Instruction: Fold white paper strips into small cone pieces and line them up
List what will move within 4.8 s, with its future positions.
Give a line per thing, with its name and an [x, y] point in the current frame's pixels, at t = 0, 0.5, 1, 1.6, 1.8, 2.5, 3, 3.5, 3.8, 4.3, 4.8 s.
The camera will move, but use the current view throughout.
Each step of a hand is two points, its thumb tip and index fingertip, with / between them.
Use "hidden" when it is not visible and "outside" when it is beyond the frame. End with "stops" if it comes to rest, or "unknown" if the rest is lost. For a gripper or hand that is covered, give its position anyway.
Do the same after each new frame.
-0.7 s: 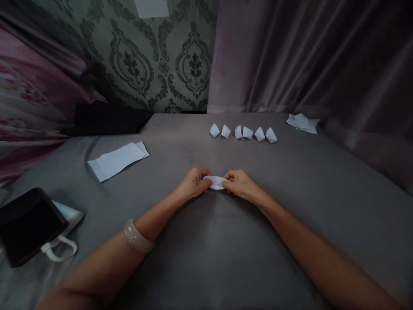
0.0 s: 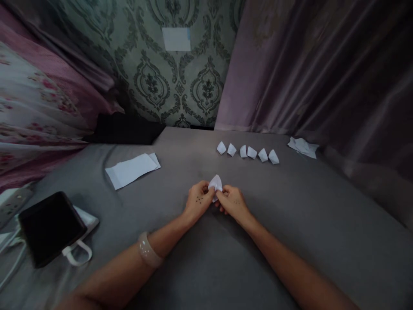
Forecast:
white folded paper cone: [216, 185] [216, 191] [214, 193] [214, 192] [213, 191] [211, 187] [207, 157] [209, 144] [209, 145] stops
left hand: [214, 188]/[215, 190] [213, 190]/[212, 197] [211, 194]/[211, 196] [211, 192]/[210, 195] [210, 193]/[210, 195] [207, 191]/[208, 192] [198, 172]/[197, 176] [200, 176]/[199, 178] [200, 176]/[199, 178] [200, 178]/[202, 181] [167, 175]/[169, 175]
right hand: [216, 192]/[216, 197] [217, 193]/[217, 202] [215, 196]/[216, 203] [218, 199]/[213, 192] [218, 200]/[212, 193] [211, 205]/[209, 202] [210, 167]/[208, 169] [213, 152]/[210, 153] [211, 154]/[211, 151] [214, 202]/[209, 196] [214, 204]/[208, 200]

